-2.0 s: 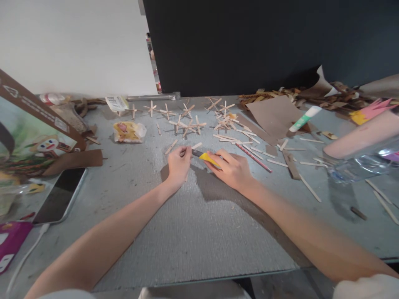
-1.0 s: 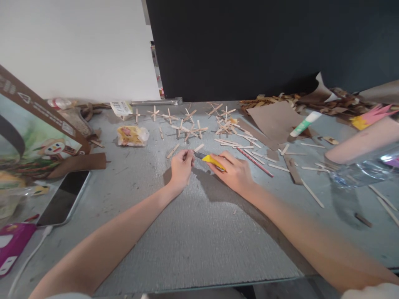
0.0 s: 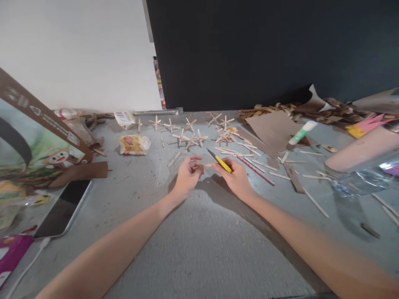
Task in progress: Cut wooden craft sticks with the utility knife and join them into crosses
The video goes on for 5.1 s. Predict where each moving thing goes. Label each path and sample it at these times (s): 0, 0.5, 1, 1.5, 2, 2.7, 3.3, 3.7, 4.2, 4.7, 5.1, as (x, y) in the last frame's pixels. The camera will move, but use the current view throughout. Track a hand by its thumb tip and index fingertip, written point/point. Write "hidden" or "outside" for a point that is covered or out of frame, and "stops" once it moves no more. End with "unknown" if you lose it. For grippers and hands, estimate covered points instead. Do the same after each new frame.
yellow and black utility knife: (221, 163) (216, 167) (214, 167) (213, 168) (212, 169) (213, 166) (214, 169) (213, 170) (217, 167) (220, 163) (220, 163)
flat wooden craft stick: (208, 165) (200, 161) (192, 156) (193, 156) (195, 157) (192, 156) (193, 156) (194, 156) (193, 155) (196, 153) (198, 152)
left hand: (206, 165)/(202, 160) (210, 164)/(207, 169) (201, 162)/(194, 155) (200, 164)/(196, 156) (199, 165)/(198, 159) (197, 163)/(196, 156) (200, 163)/(198, 156) (198, 166)/(198, 158) (199, 163)/(197, 156) (202, 162)/(198, 163) (203, 162)/(200, 162)
right hand: (214, 164)/(217, 170) (209, 170)/(213, 176) (214, 171)/(208, 162) (214, 172)/(206, 163) (214, 173)/(206, 163) (213, 170)/(208, 164) (214, 172)/(207, 164) (214, 173)/(206, 165) (216, 171)/(210, 162) (218, 166)/(215, 164) (218, 166)/(215, 166)

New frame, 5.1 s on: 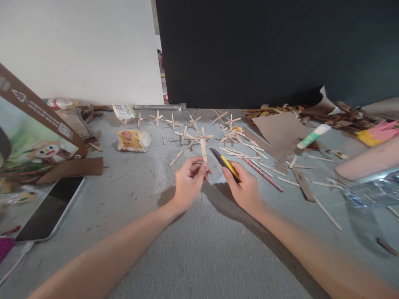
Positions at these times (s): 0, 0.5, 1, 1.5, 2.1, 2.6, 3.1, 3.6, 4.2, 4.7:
yellow and black utility knife: (227, 164) (227, 164) (218, 164) (225, 161) (212, 173) (238, 170) (233, 190) stops
flat wooden craft stick: (204, 152) (203, 151) (198, 150) (199, 150) (214, 191) (217, 191) (214, 187) stops
left hand: (209, 163)/(205, 163) (207, 162)/(204, 161) (203, 158)/(198, 158) (203, 160)/(199, 159) (211, 191)/(204, 178) (214, 205)/(219, 192) (213, 209)/(221, 194) stops
right hand: (224, 169)/(221, 168) (226, 167)/(222, 166) (218, 168)/(216, 163) (221, 165)/(219, 162) (210, 185)/(219, 190) (237, 174)/(231, 169) (239, 192)/(224, 183) (239, 193)/(224, 185) (240, 195)/(225, 186) (240, 196)/(224, 186)

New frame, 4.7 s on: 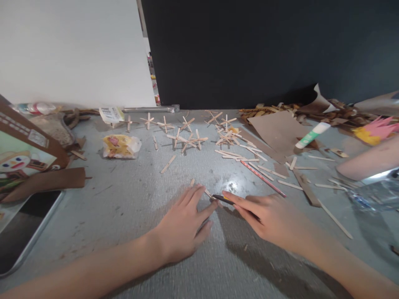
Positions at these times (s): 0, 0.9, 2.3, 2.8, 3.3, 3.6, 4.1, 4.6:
yellow and black utility knife: (232, 203) (232, 203) (227, 190) (232, 182) (230, 177) (229, 182) (231, 180) (235, 181)
flat wooden craft stick: (210, 196) (210, 196) (210, 198) (213, 202) (208, 197) (205, 201) (199, 213) (213, 205)
left hand: (208, 221)/(220, 204) (207, 221)/(219, 204) (210, 220)/(218, 205) (209, 221)/(218, 206) (196, 209)/(206, 201) (197, 205)/(202, 208) (196, 200)/(205, 200) (200, 211)/(205, 197)
right hand: (240, 207)/(222, 195) (240, 206)/(222, 195) (226, 193)/(231, 199) (230, 180)/(233, 181) (222, 182)/(231, 189) (219, 194)/(230, 194) (226, 183)/(228, 183) (233, 184)/(229, 179)

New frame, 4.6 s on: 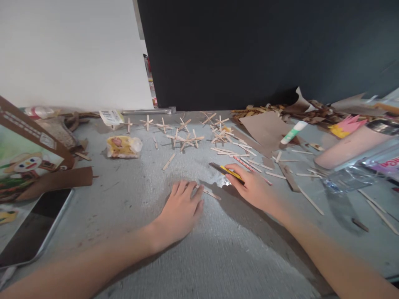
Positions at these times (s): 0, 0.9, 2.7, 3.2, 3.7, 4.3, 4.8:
yellow and black utility knife: (229, 173) (227, 192) (226, 192) (223, 194) (225, 192) (228, 191) (235, 193)
left hand: (200, 200)/(204, 189) (202, 206)/(208, 193) (202, 206)/(209, 192) (203, 205)/(210, 194) (197, 203)/(207, 196) (198, 205)/(203, 200) (197, 202)/(202, 199)
right hand: (228, 175)/(224, 172) (229, 192)/(215, 187) (231, 193)/(215, 188) (237, 199)/(213, 190) unknown

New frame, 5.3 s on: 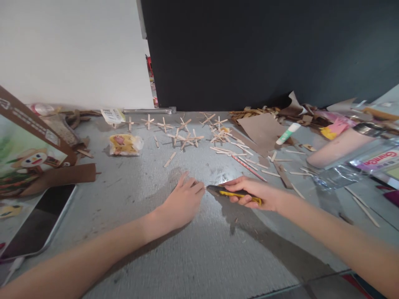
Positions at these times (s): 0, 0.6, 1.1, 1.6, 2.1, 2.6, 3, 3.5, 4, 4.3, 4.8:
yellow and black utility knife: (234, 194) (231, 204) (236, 183) (220, 180) (217, 188) (216, 195) (213, 199) (210, 200) (208, 198) (204, 198) (207, 192)
left hand: (196, 198)/(202, 195) (194, 197)/(202, 192) (191, 195)/(204, 190) (189, 198)/(210, 189) (189, 198)/(210, 188) (191, 194)/(210, 187) (188, 194)/(210, 187) (190, 194)/(210, 189) (196, 193)/(212, 189) (193, 192)/(212, 192) (187, 191)/(210, 189)
right hand: (224, 189)/(221, 190) (224, 196)/(218, 193) (228, 181)/(229, 185) (211, 187)/(213, 189) (216, 188)/(212, 191) (220, 188)/(213, 191) (219, 188)/(216, 194) (217, 189)/(216, 195) (218, 189)/(215, 195) (217, 189)/(212, 195) (216, 186)/(214, 191)

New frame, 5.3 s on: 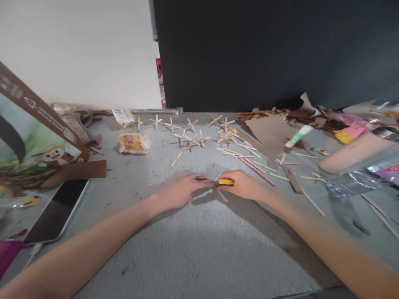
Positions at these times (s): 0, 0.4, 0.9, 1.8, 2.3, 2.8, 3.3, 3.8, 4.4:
yellow and black utility knife: (224, 182) (224, 196) (222, 202) (211, 201) (215, 190) (227, 179) (225, 184) (226, 183) (233, 176)
flat wooden craft stick: (219, 192) (216, 185) (215, 186) (215, 185) (213, 179) (209, 178) (209, 184) stops
left hand: (189, 191)/(215, 187) (189, 190)/(216, 186) (189, 190)/(216, 188) (194, 190)/(217, 190) (194, 179)/(209, 171) (217, 202)/(207, 165) (214, 200)/(212, 170) (211, 196)/(217, 176) (211, 194)/(213, 171)

